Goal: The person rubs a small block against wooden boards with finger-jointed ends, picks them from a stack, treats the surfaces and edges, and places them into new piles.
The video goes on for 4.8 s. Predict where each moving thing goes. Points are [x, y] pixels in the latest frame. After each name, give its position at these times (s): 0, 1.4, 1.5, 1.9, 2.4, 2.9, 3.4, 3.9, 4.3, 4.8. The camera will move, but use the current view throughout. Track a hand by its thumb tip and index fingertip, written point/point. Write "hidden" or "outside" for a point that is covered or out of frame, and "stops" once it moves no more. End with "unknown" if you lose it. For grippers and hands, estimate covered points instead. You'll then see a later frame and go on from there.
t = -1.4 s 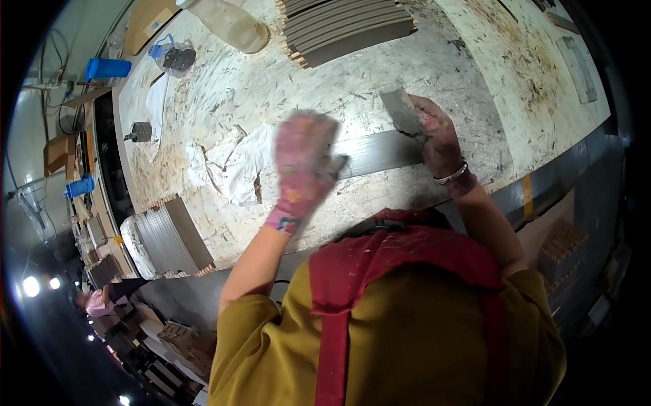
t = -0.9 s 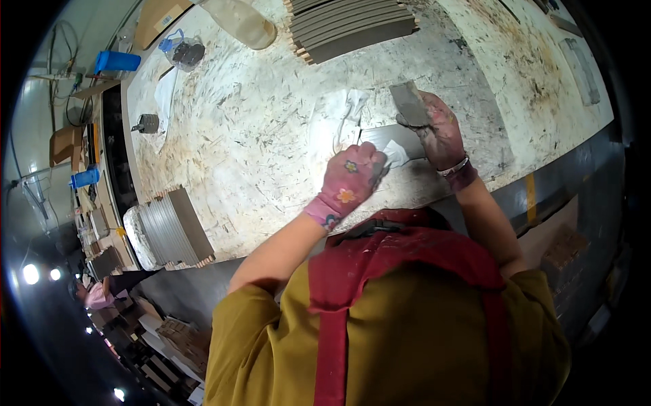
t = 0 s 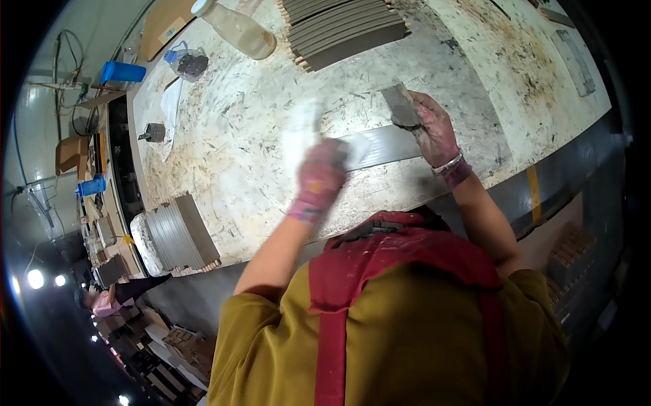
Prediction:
grey sanding block: [401, 106] [435, 62] [421, 57] [438, 94] [347, 85] [328, 66] [394, 54] [458, 70] [410, 51] [425, 89]
white cloth rag: [310, 137] [240, 148] stops
grey wooden board: [376, 147] [390, 152] stops
grey wooden board: [358, 47] [383, 78] [383, 78] [384, 79] [374, 84] [359, 91] [367, 86] [379, 86] [369, 81] [369, 93]
left hand: [344, 158]/[342, 151] [377, 100]/[373, 66] [376, 100]/[373, 66] [378, 100]/[377, 68] [410, 119]/[409, 96] [416, 131]/[405, 91] [403, 125]/[391, 97] [352, 111]/[362, 83] [366, 107]/[356, 72] [357, 107]/[357, 85]
right hand: [420, 106]/[402, 95] [441, 59]/[442, 54] [423, 56]/[427, 51] [440, 96]/[446, 84] [366, 91]/[350, 75] [339, 73]/[325, 61] [398, 63]/[392, 51] [463, 75]/[463, 64] [413, 50]/[416, 44] [428, 98]/[428, 83]

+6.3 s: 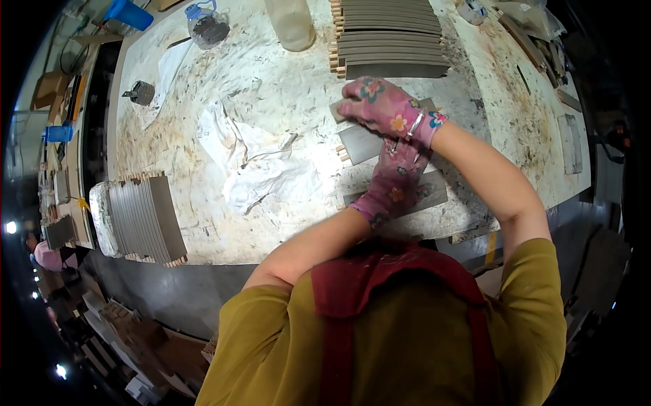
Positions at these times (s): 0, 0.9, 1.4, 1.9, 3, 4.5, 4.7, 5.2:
grey sanding block: [342, 110] [397, 105] [347, 158] [432, 167] [470, 179] [428, 145] [449, 150] [464, 126]
white cloth rag: [252, 158] [323, 118] [456, 124] [402, 107] [267, 128] stops
grey wooden board: [370, 139] [377, 132] [392, 133] [400, 128] [412, 154] [411, 205] stops
grey wooden board: [397, 71] [397, 71] [397, 71] [397, 71] [397, 71] [397, 71] [418, 76] [390, 66]
left hand: [424, 188]/[430, 148] [298, 146]/[314, 117] [435, 120]/[437, 100] [376, 117]/[381, 94] [395, 135]/[415, 154] [383, 219]/[393, 170] [389, 135]/[403, 89] [383, 106]/[384, 66]
right hand: [356, 117]/[336, 107] [406, 107]/[397, 98] [344, 173]/[344, 160] [441, 175]/[431, 155] [486, 187]/[475, 167] [439, 157]/[434, 137] [464, 162]/[452, 137] [475, 131]/[468, 121]

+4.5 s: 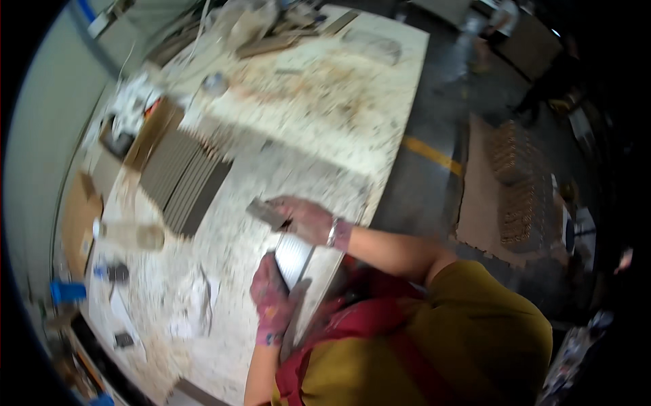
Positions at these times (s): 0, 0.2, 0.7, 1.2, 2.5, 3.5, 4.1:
grey sanding block: [267, 213] [276, 201] [275, 169] [264, 175] [294, 171] [292, 188] [232, 260]
grey wooden board: [206, 198] [215, 186] [204, 196] [229, 206] [248, 212] stops
left hand: [302, 281]/[268, 251] [246, 235]/[214, 207] [228, 221]/[201, 201] [240, 221]/[216, 202] [254, 237]/[238, 210] [254, 228]/[237, 205] [293, 219]/[274, 213]
right hand: [278, 212]/[267, 201] [288, 196]/[274, 188] [283, 162]/[275, 161] [270, 168]/[266, 170] [297, 163]/[290, 164] [294, 188]/[287, 173] [239, 247]/[228, 259]

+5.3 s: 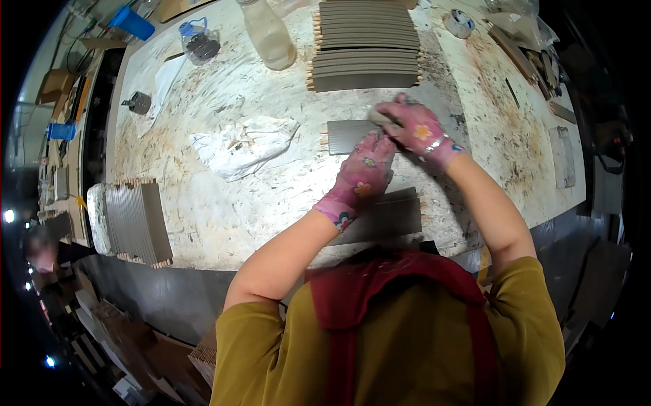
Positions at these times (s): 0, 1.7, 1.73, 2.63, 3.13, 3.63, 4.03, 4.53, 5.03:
grey sanding block: [380, 117] [428, 148] [420, 147] [377, 134] [335, 154] [324, 116] [372, 173] [364, 181] [367, 181]
white cloth rag: [244, 145] [244, 145] [244, 145] [244, 145] [244, 145] [244, 145] [244, 145] [244, 145] [271, 155]
grey wooden board: [376, 220] [376, 220] [376, 220] [376, 220] [376, 220] [376, 220] [376, 220] [356, 222] [356, 220]
grey wooden board: [361, 136] [374, 141] [372, 143] [358, 146] [372, 142] [354, 149] [374, 145] stops
left hand: [387, 171]/[388, 149] [352, 145]/[358, 120] [347, 142]/[354, 120] [415, 173]/[404, 133] [409, 185]/[404, 170] [410, 170]/[403, 147] [320, 201]/[313, 180] [317, 212]/[322, 197] [268, 161]/[260, 147]
right hand: [387, 129]/[380, 112] [429, 164]/[430, 142] [424, 162]/[424, 139] [390, 136]/[373, 120] [349, 159]/[339, 146] [340, 120]/[320, 112] [381, 184]/[376, 162] [370, 195]/[369, 173] [374, 195]/[372, 172]

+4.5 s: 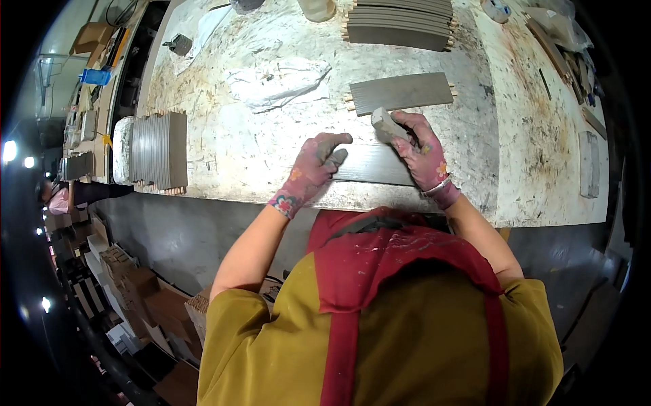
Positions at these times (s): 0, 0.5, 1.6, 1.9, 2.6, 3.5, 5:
grey sanding block: [388, 126] [391, 126] [399, 120] [401, 118] [476, 127] [479, 137] [470, 98]
white cloth rag: [280, 83] [301, 91] [332, 122] [283, 108] [282, 75] stops
grey wooden board: [374, 164] [375, 162] [374, 164] [375, 165] [387, 178] [387, 178] hidden
grey wooden board: [401, 93] [401, 93] [401, 93] [401, 93] [401, 93] [404, 159] [404, 159]
grey wooden board: hidden hidden hidden hidden [404, 39] [404, 39] [412, 67]
left hand: [338, 153]/[345, 139] [297, 97]/[292, 85] [325, 142]/[319, 133] [293, 127]/[287, 111] [362, 86]/[354, 85] [370, 181]/[394, 139] [399, 58]/[398, 34]
right hand: [392, 140]/[393, 119] [396, 141]/[396, 118] [401, 132]/[406, 110] [402, 131]/[409, 108] [488, 136]/[482, 120] [485, 146]/[485, 129] [476, 102]/[475, 94]

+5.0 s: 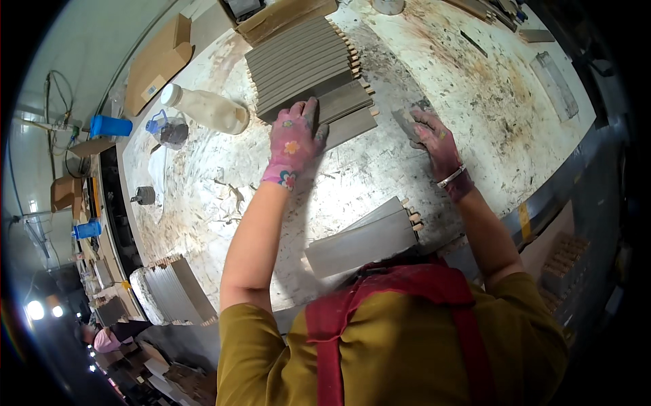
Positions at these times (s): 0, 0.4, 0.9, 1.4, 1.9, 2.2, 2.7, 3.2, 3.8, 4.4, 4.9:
grey sanding block: [409, 124] [423, 130] [392, 129] [404, 155] [369, 149] [313, 203] [306, 148] [373, 103] [405, 105] [394, 127] [389, 173]
grey wooden board: [341, 130] [352, 146] [360, 163] [358, 167] [337, 180] [354, 168] [337, 172] [358, 168] [367, 170] [362, 160] [353, 167]
grey wooden board: [336, 105] [322, 133] stops
left hand: [325, 128]/[312, 102] [330, 172]/[338, 143] [364, 184]/[353, 147] [365, 186]/[363, 149] [384, 207]/[370, 175] [389, 211]/[375, 189] [393, 207]/[375, 172] [373, 201]/[357, 171] [341, 197]/[350, 163] [344, 189]/[344, 147] [334, 172]/[338, 148]
right hand: [416, 127]/[412, 114] [431, 131]/[426, 119] [395, 137]/[398, 117] [405, 166]/[406, 146] [381, 160]/[370, 137] [331, 199]/[309, 201] [324, 157]/[306, 148] [382, 106]/[377, 91] [412, 105]/[408, 96] [395, 137]/[398, 117] [402, 184]/[387, 166]

